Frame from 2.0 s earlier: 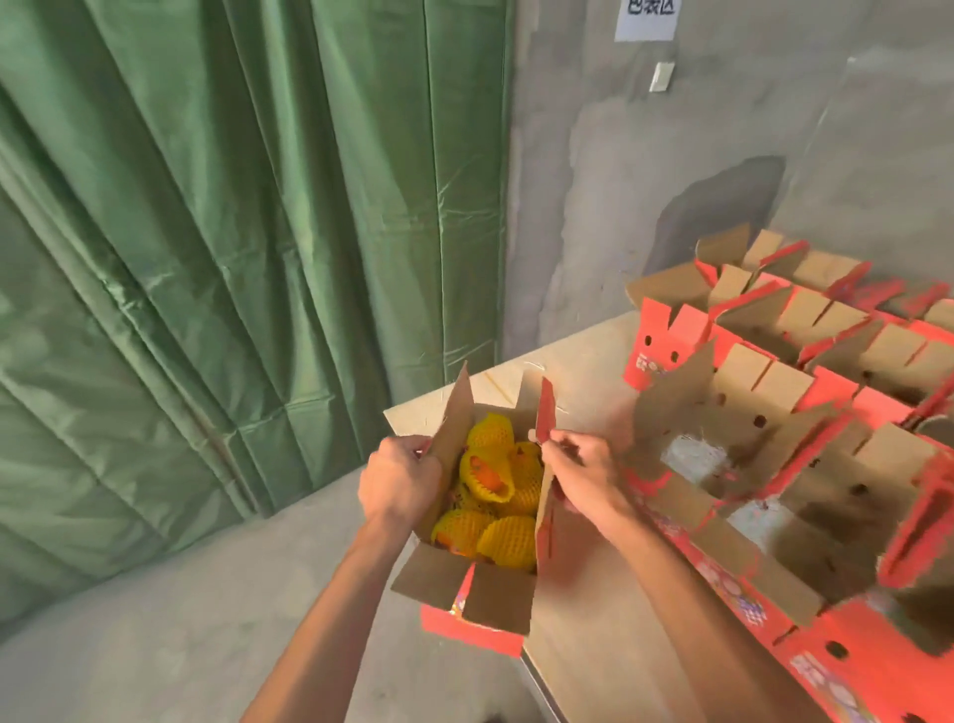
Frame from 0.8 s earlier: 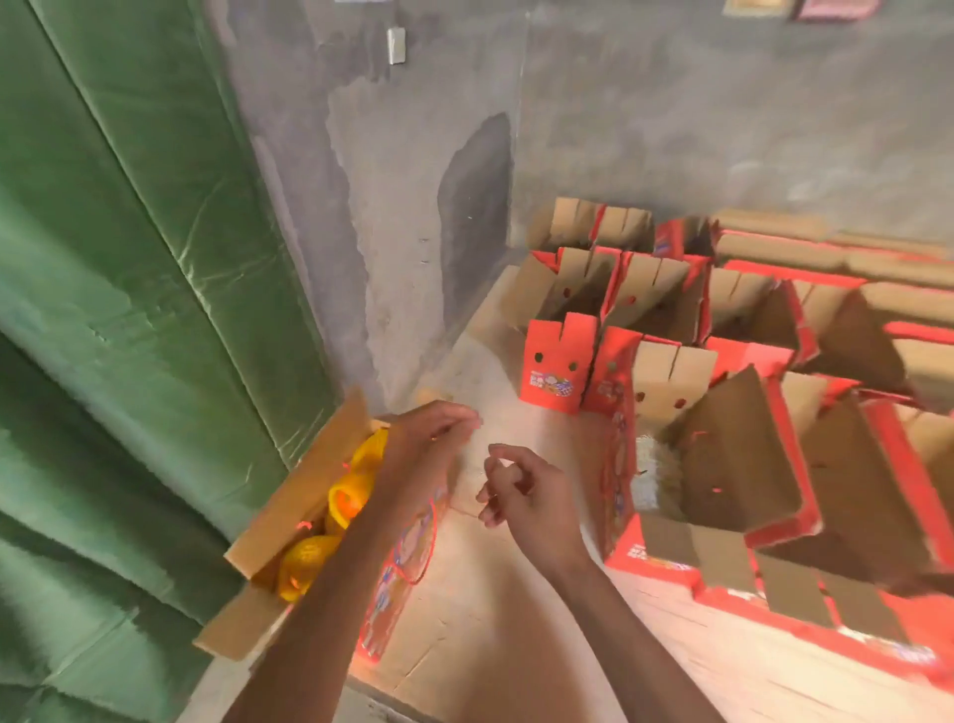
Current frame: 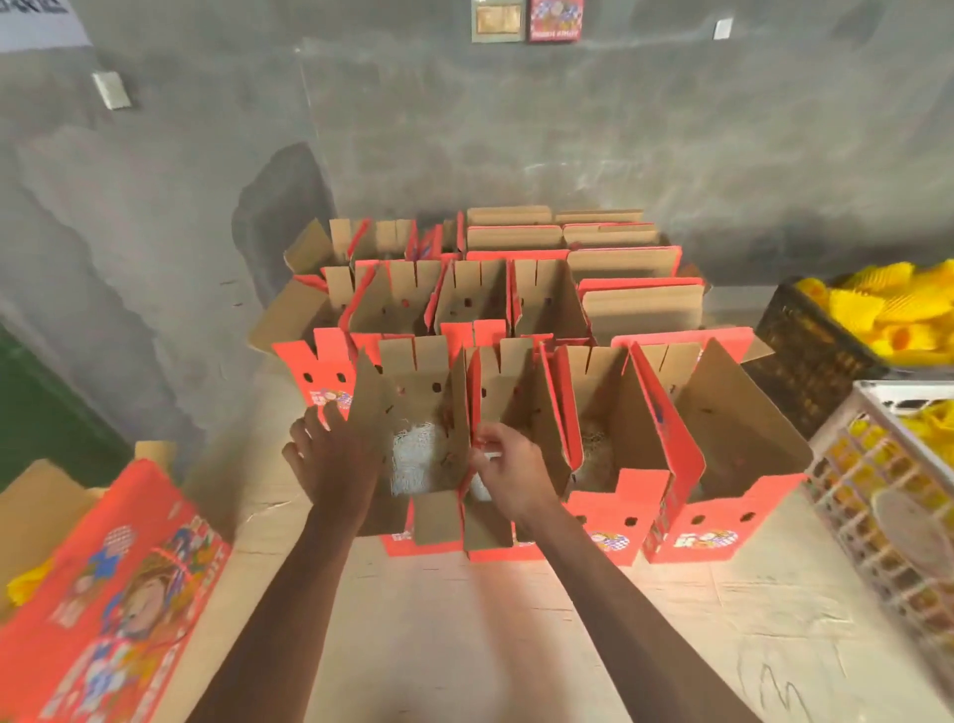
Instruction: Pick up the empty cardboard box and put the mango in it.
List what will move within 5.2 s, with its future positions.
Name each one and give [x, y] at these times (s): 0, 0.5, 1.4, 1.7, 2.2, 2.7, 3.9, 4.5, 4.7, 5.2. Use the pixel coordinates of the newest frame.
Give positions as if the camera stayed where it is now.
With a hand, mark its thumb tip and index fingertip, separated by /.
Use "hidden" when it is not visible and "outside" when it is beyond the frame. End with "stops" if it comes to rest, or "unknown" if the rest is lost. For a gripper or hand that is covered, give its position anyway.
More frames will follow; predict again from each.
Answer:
red cardboard box with shredded paper lining: [417, 447] [395, 469] outside outside [881, 474] [805, 478] [884, 508] [896, 505] stops
mango in yellow foam net: hidden hidden hidden hidden hidden hidden hidden outside [888, 442] [908, 470]
mango in yellow foam net: hidden hidden hidden hidden hidden hidden hidden hidden [934, 441] outside
left hand: [367, 452]/[333, 423] [309, 462]/[308, 464] [899, 406]/[903, 368] outside [845, 482]/[839, 464] [886, 486]/[845, 461] outside/[930, 466] outside [909, 436]/[847, 448] [883, 448]/[863, 444]
right hand: [474, 453]/[474, 438] [463, 469]/[470, 467] outside outside outside [864, 518]/[877, 526] outside outside outside/[927, 425] outside/[946, 404]

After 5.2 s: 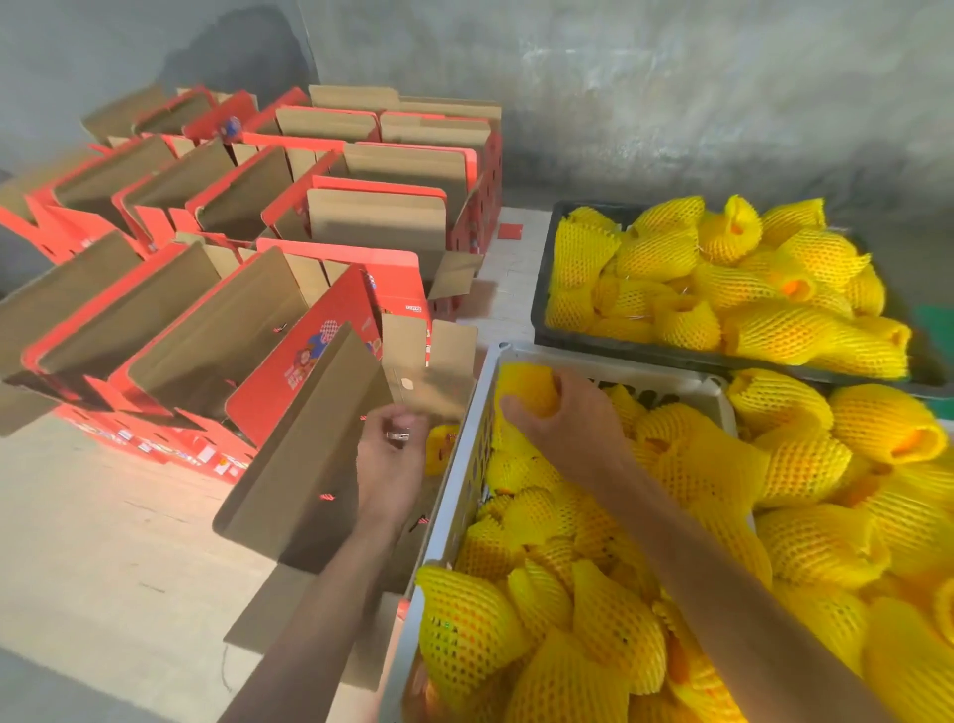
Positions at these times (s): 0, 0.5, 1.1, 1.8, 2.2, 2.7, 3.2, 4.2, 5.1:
mango in yellow foam net: [528, 391] [389, 453] hidden hidden hidden hidden [393, 471] stops
mango in yellow foam net: [534, 517] [524, 517] [517, 471] [406, 418] [400, 423] stops
mango in yellow foam net: hidden hidden hidden hidden [519, 435] [375, 434] [361, 503] [317, 536] [317, 536]
mango in yellow foam net: hidden hidden hidden hidden hidden [500, 475] [491, 472] [400, 436] [421, 479]
left hand: [426, 417]/[414, 409] [382, 428]/[407, 452] [400, 434]/[411, 434] [381, 411]/[412, 429] [399, 444]/[409, 448] [374, 397]/[413, 407] [373, 469]/[396, 478] [373, 406]/[422, 406] [423, 454]/[427, 453]
right hand: [499, 398]/[535, 381] [514, 518]/[518, 479] [504, 502]/[509, 434] [558, 427]/[556, 385] [556, 439]/[555, 398] [515, 372]/[498, 384] [468, 518]/[496, 521] [498, 379]/[493, 417] [499, 454]/[516, 414]

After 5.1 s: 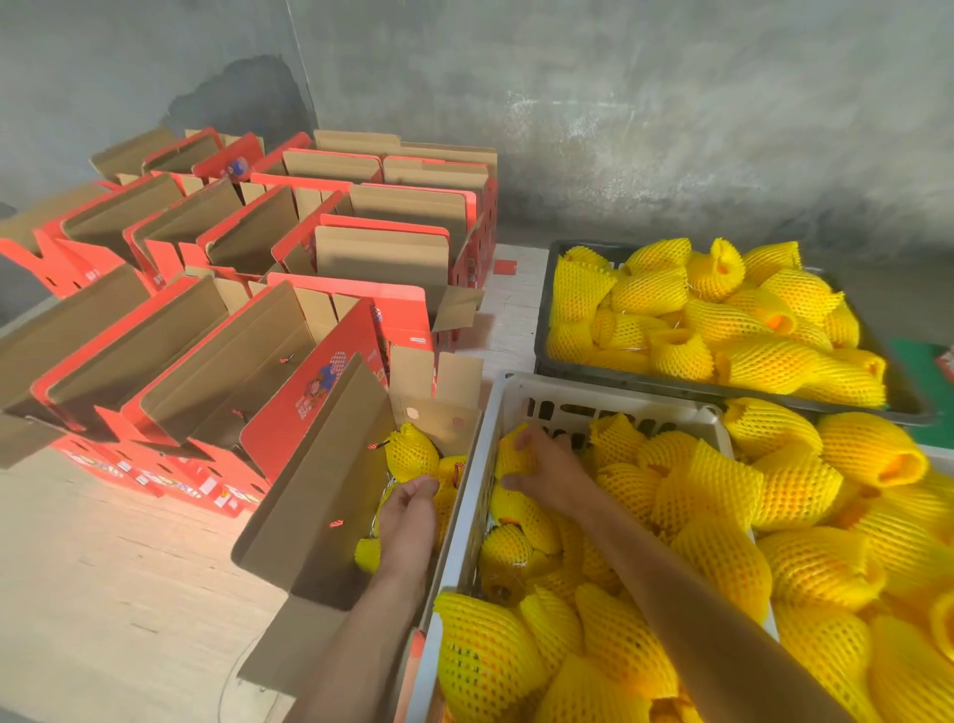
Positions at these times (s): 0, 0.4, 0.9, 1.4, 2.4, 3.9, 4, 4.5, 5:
mango in yellow foam net: [443, 504] [426, 533] stops
mango in yellow foam net: [516, 455] [512, 471] [430, 440] [417, 582] [410, 595] stops
mango in yellow foam net: hidden hidden hidden [546, 463] [387, 473] hidden hidden hidden hidden
mango in yellow foam net: [525, 514] [525, 514] [525, 514] [525, 514] [525, 514] [494, 387] [427, 403] [438, 478] [438, 478]
mango in yellow foam net: [507, 552] [507, 552] [507, 552] [507, 552] [507, 552] [507, 552] [507, 552] [507, 552] [505, 517]
left hand: [431, 483]/[434, 481] [414, 488]/[415, 488] [382, 428]/[413, 426] [430, 543]/[440, 553] [368, 442]/[384, 440] [404, 460]/[426, 467] [384, 432]/[418, 442] [399, 460]/[419, 456] [395, 481]/[404, 481]
right hand: [504, 482]/[520, 442] [498, 494]/[523, 433] [500, 390]/[457, 409] [542, 543]/[540, 496] [506, 410]/[499, 413] [521, 383]/[502, 391] [504, 383]/[470, 391] [492, 523]/[497, 534] [482, 526]/[502, 483]

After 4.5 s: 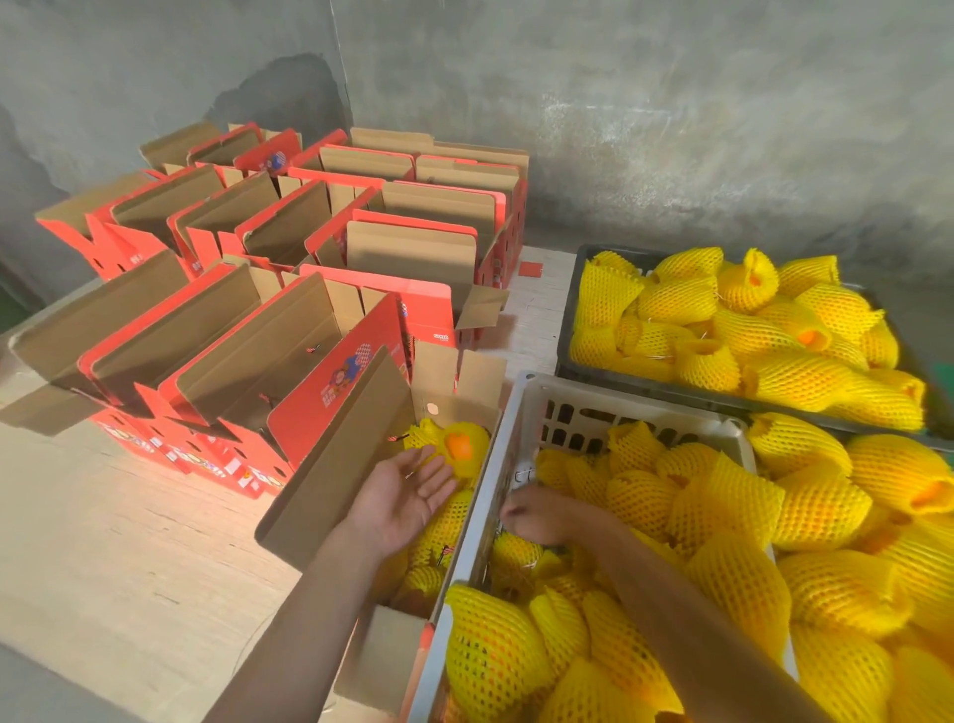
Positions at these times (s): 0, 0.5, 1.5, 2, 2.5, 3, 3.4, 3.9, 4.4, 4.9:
mango in yellow foam net: [516, 552] [519, 517] [405, 485] [392, 497] [385, 503] stops
mango in yellow foam net: [560, 470] [560, 470] [552, 469] [552, 471] [466, 447] stops
mango in yellow foam net: hidden hidden hidden hidden [538, 495] [539, 516] [534, 456] [439, 469] [438, 501] [446, 531]
left hand: [418, 454]/[437, 451] [413, 474]/[421, 474] [391, 464]/[424, 468] [442, 476]/[448, 508] [458, 462]/[478, 473] [443, 479]/[462, 480] [415, 483]/[428, 477] [405, 439]/[437, 444] [429, 463]/[438, 464] [439, 461]/[459, 470]
right hand: [505, 522]/[509, 533] [495, 525]/[517, 483] [562, 446]/[576, 434] [576, 499]/[587, 470] [563, 497]/[557, 456] [555, 510]/[534, 470] [517, 473]/[542, 413] [501, 422]/[515, 431] [576, 498]/[581, 476] [575, 510]/[589, 482]

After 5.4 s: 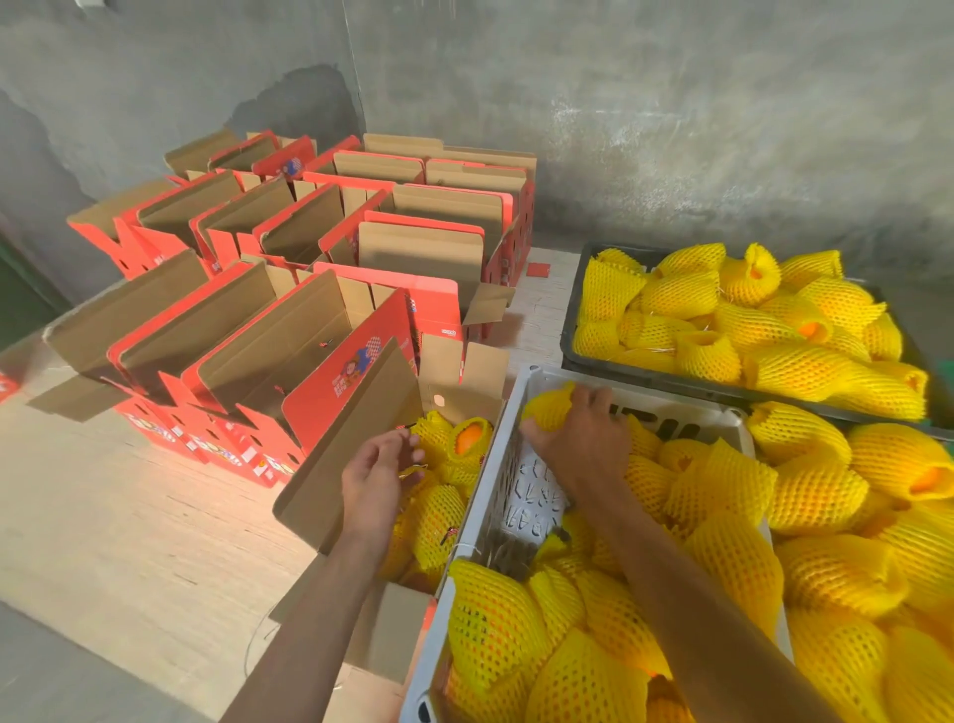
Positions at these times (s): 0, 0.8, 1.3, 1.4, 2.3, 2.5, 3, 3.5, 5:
mango in yellow foam net: [549, 408] [454, 479] stops
mango in yellow foam net: hidden hidden hidden hidden [535, 464] [544, 412] [444, 478] [409, 557] [412, 551]
mango in yellow foam net: hidden hidden hidden hidden hidden hidden [535, 485] [526, 492] [486, 400]
left hand: [398, 440]/[412, 435] [451, 467]/[452, 468] [441, 446]/[454, 452] [437, 446]/[451, 451] [401, 444]/[418, 444] [408, 436]/[421, 439] [456, 469]/[437, 452] [429, 528]/[407, 529] [497, 415]/[501, 401]
right hand: [524, 419]/[574, 391] [591, 465]/[641, 421] [591, 475]/[611, 428] [586, 473]/[599, 423] [536, 477]/[547, 424] [527, 421]/[565, 395] [556, 390]/[548, 417] [545, 509]/[527, 457] [503, 408]/[505, 358]

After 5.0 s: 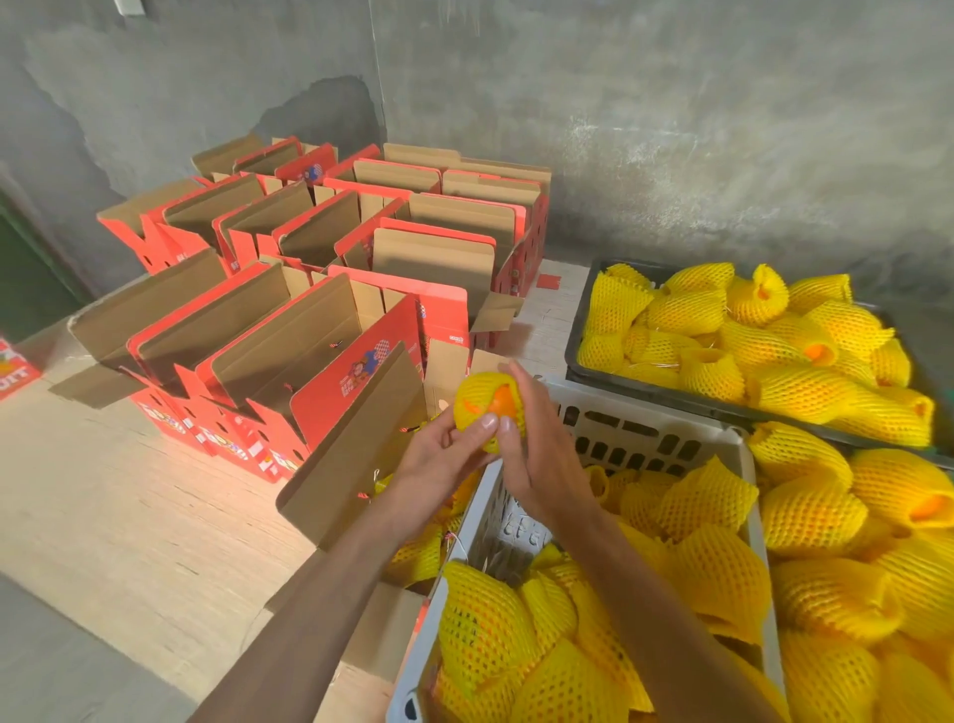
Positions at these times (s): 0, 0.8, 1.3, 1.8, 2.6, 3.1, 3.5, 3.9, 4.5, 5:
red cardboard box with shredded paper lining: [407, 487] [407, 487] [407, 487] [407, 487] [407, 487] [408, 488] [405, 495] [396, 493] [272, 580] [180, 673]
mango in yellow foam net: [487, 405] [442, 432] [438, 435] [428, 432] stops
mango in yellow foam net: hidden [559, 501] [549, 514] [535, 425] [504, 437] [413, 419] [407, 481] stops
left hand: [497, 420]/[502, 407] [416, 462]/[463, 401] [436, 448]/[443, 409] [507, 424]/[494, 388] [488, 389]/[521, 434] [450, 439]/[401, 378] [405, 459]/[388, 411] [331, 444]/[340, 428] [176, 522]/[204, 493] [56, 620]/[88, 578]
right hand: [503, 414]/[507, 365] [562, 508]/[561, 477] [554, 526]/[556, 478] [522, 408]/[547, 386] [544, 390]/[538, 440] [520, 417]/[523, 455] [517, 432]/[521, 473] [488, 426]/[505, 461] [326, 542]/[397, 503] [299, 647]/[301, 651]

